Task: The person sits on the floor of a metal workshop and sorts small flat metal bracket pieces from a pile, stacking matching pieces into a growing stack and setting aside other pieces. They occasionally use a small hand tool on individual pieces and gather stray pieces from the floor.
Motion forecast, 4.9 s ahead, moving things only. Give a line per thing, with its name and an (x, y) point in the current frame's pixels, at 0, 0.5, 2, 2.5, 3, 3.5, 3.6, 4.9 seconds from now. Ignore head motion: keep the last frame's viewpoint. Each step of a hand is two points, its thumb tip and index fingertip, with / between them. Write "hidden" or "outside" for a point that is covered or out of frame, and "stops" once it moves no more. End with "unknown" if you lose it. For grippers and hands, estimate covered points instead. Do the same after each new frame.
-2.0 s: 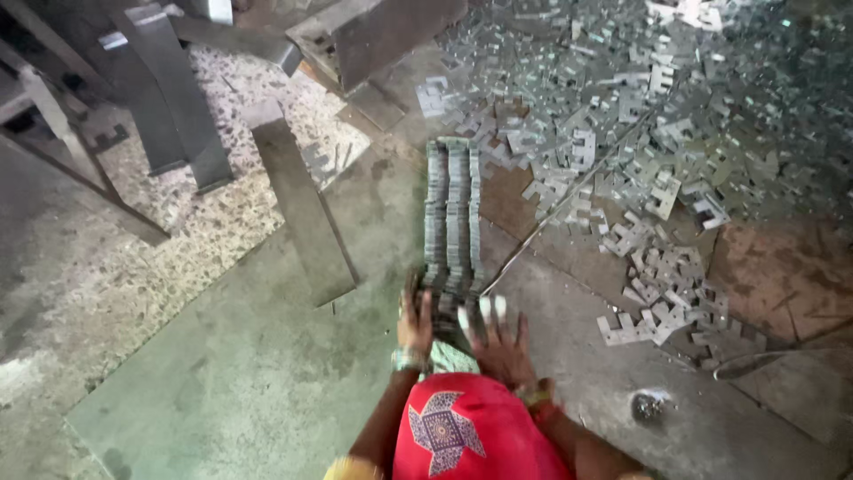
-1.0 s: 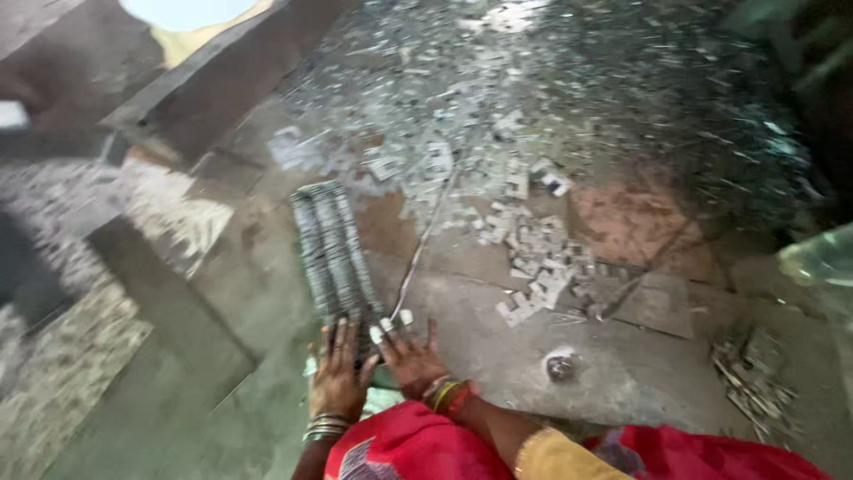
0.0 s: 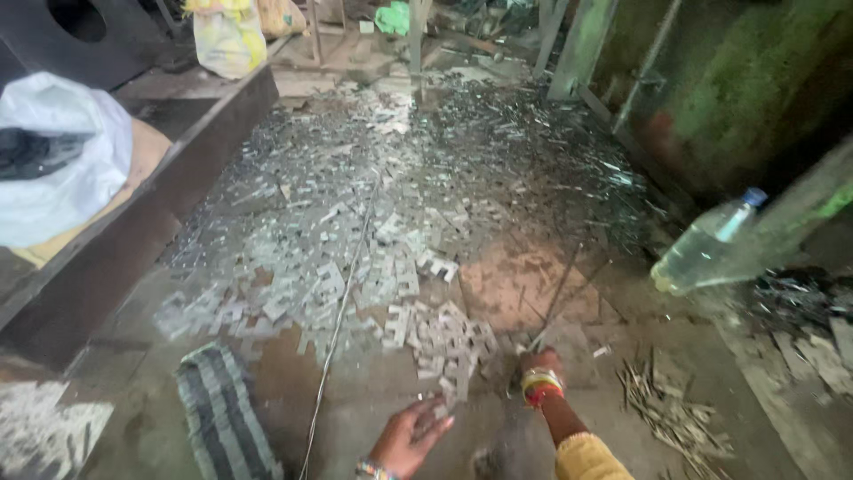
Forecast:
looped wire hook: (560, 301) (559, 316) (523, 256) (493, 251) (527, 283) (587, 322) (592, 317) (570, 319)
left hand: (446, 423)/(443, 400) (459, 420)/(454, 408) (464, 433)/(455, 422) (472, 436)/(461, 422) (467, 433)/(458, 422) (470, 419)/(461, 409) stops
right hand: (520, 352)/(537, 355) (541, 347)/(554, 349) (544, 300)/(553, 276) (528, 304)/(528, 291) (576, 330)/(573, 322) (649, 364)/(641, 343) (652, 364)/(644, 340) (630, 355)/(628, 335)

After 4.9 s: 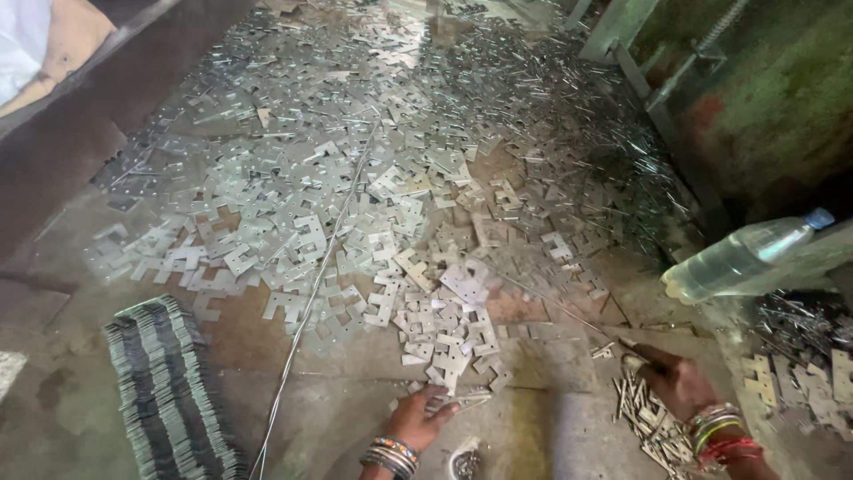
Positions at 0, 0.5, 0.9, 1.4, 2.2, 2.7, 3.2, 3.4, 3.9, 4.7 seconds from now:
looped wire hook: (573, 316) (535, 228) (578, 284) (562, 308) stops
flat metal striking tool: (666, 385) (666, 385) (666, 385) (666, 385) (666, 385) (660, 386) (661, 383) (676, 393) (668, 370) (536, 425)
small dark metal punch: hidden hidden hidden hidden hidden hidden (386, 385) (394, 387) (383, 387) (362, 386)
E-shaped metal plate: hidden hidden hidden hidden hidden hidden hidden hidden (430, 357) (394, 391)
left hand: (454, 409)/(443, 393) (448, 412)/(438, 394) (454, 415)/(442, 397) (432, 383)/(420, 374) (407, 374)/(401, 366) (402, 382)/(397, 375) (407, 387)/(395, 377) (410, 392)/(399, 380) (432, 354)/(432, 342) (391, 392)/(380, 383)
right hand: (630, 363)/(629, 340) (554, 269)/(563, 264) (601, 358)/(606, 337) (414, 324)/(435, 285) (518, 376)/(521, 346) (653, 408)/(672, 411) (658, 412)/(664, 407) (665, 408)/(679, 414) (657, 390)/(670, 395) (540, 456)/(546, 421)

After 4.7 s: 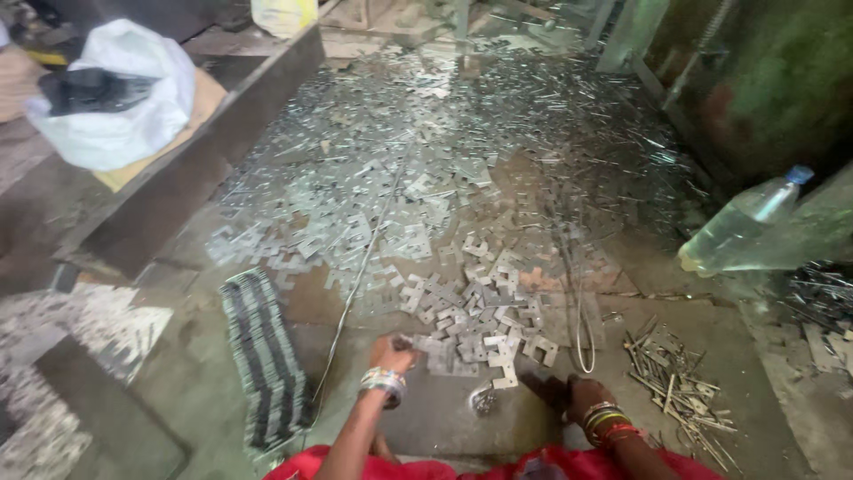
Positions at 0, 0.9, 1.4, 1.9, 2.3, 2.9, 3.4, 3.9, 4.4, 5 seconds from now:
flat metal striking tool: (557, 388) (433, 379) (438, 367) (439, 374) (442, 364) (434, 384) (543, 363) (541, 367) (459, 367) (439, 388)
small dark metal punch: (400, 344) (398, 378) (401, 380) (397, 379) (396, 378) (388, 377) (393, 382) (398, 387) (403, 392) (413, 390)
E-shaped metal plate: (426, 349) (416, 385) (420, 389) (417, 386) (418, 382) (410, 384) (405, 383) (400, 383) hidden hidden
E-shaped metal plate: hidden hidden hidden hidden hidden hidden hidden (485, 318) (417, 380) (412, 374)
left hand: (423, 348)/(416, 344) (413, 373)/(406, 381) (412, 372)/(406, 378) (412, 374)/(405, 385) (411, 373)/(404, 383) (405, 372)/(398, 382) (432, 374)/(415, 370) (491, 349)/(492, 340) (417, 390)/(410, 396) (425, 386)/(418, 388)
right hand: (563, 418)/(569, 389) (448, 409)/(447, 384) (448, 408)/(453, 390) (455, 410)/(459, 390) (459, 421)/(463, 399) (452, 416)/(454, 399) (536, 401)/(541, 398) (532, 413)/(538, 409) (474, 414)/(473, 392) (456, 416)/(457, 393)

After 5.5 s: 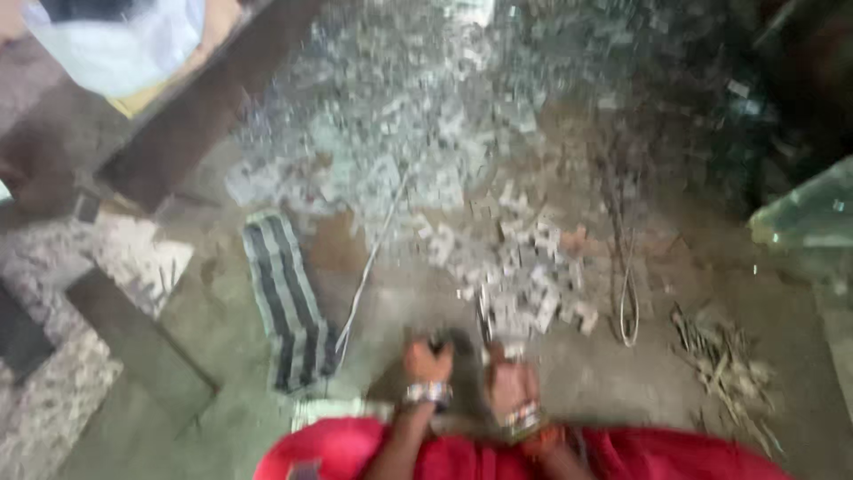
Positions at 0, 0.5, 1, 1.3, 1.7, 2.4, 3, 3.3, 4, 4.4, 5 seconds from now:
flat metal striking tool: (482, 317) (546, 324) (541, 330) (545, 330) (519, 325) (489, 333) (501, 329) (501, 335) (553, 332) (550, 334) (504, 330)
small dark metal punch: (435, 344) hidden hidden hidden (437, 352) (449, 351) (451, 350) (451, 351) hidden hidden (446, 349)
E-shaped metal plate: hidden hidden (487, 270) (474, 313) (443, 338) (440, 337) (442, 338) (441, 337) (454, 357) (454, 357) hidden
E-shaped metal plate: hidden hidden hidden hidden hidden hidden hidden hidden hidden (477, 256) (445, 339)
left hand: (448, 345)/(439, 347) (418, 343)/(400, 340) (488, 280)/(487, 276) (464, 309)/(451, 307) (452, 354)/(440, 351) (467, 352)/(455, 351) (468, 354)/(459, 350) (468, 354)/(457, 353) (456, 316)/(444, 312) (466, 278)/(465, 274) (459, 346)/(448, 345)
right hand: (487, 362)/(487, 350) (545, 357)/(548, 345) (548, 373)/(552, 364) (550, 368)/(554, 352) (523, 369)/(527, 349) (495, 384)/(501, 369) (504, 381)/(510, 362) (504, 378)/(511, 364) (553, 367)/(559, 358) (548, 374)/(556, 365) (514, 372)/(517, 353)

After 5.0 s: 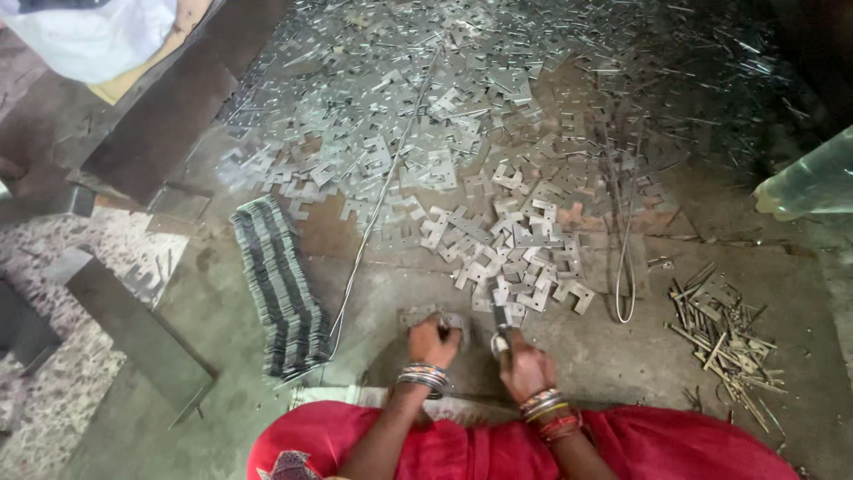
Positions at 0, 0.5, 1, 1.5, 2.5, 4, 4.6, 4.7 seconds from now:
flat metal striking tool: (500, 309) (488, 318) (561, 304) (548, 309) (486, 298) (592, 302) (472, 324) (473, 333)
E-shaped metal plate: (437, 320) (431, 318) (446, 335) (446, 335) hidden hidden hidden hidden
E-shaped metal plate: hidden hidden hidden (479, 287) (447, 316) (413, 323) hidden hidden
E-shaped metal plate: hidden hidden hidden hidden hidden (508, 302) (432, 318) (433, 318)
left hand: (455, 326)/(444, 326) (467, 331)/(453, 329) (438, 312)/(415, 309) (464, 286)/(448, 279) (463, 324)/(453, 323) (504, 301)/(495, 298) (453, 323)/(447, 325) (453, 321)/(447, 322)
right hand: (510, 350)/(513, 331) (497, 362)/(499, 344) (553, 344)/(562, 335) (553, 347)/(557, 332) (493, 354)/(496, 327) (574, 329)/(579, 323) (490, 358)/(494, 343) (491, 360)/(493, 344)

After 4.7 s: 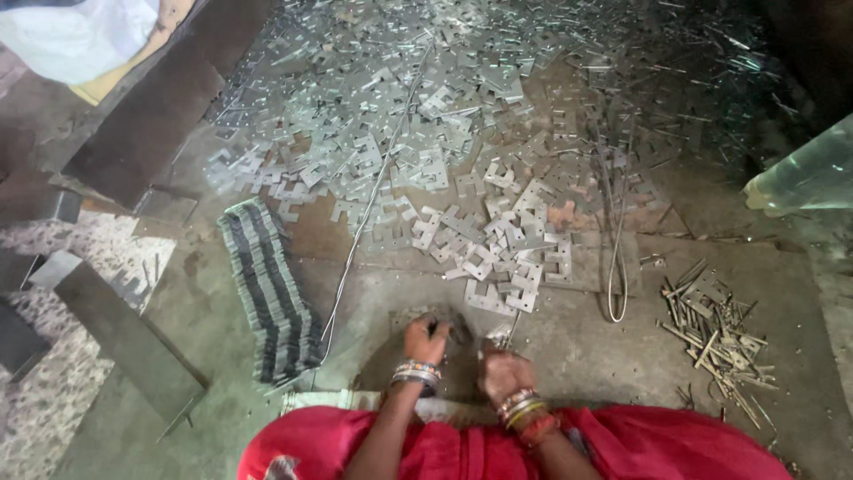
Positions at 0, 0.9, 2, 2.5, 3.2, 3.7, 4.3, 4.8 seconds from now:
flat metal striking tool: (467, 333) (481, 304) (486, 288) (460, 312) (496, 278) (460, 305) (485, 295) (522, 284)
small dark metal punch: (432, 327) (434, 326) (436, 328) (437, 326) (438, 327) (436, 325) (430, 326) (408, 331)
E-shaped metal plate: (426, 319) (427, 322) (427, 320) (425, 320) (426, 322) (426, 320) (423, 323) (433, 337)
left hand: (446, 321)/(441, 323) (447, 323)/(439, 324) (449, 324)/(442, 325) (449, 324)/(445, 325) (450, 324)/(442, 329) (450, 322)/(442, 325) (445, 319)/(439, 321) (423, 330)/(406, 331)
right hand: (485, 360)/(487, 344) (487, 350)/(486, 326) (489, 351)/(488, 330) (484, 367)/(482, 337) (499, 338)/(499, 319) (485, 352)/(481, 332) (491, 331)/(489, 310) (539, 327)/(539, 320)

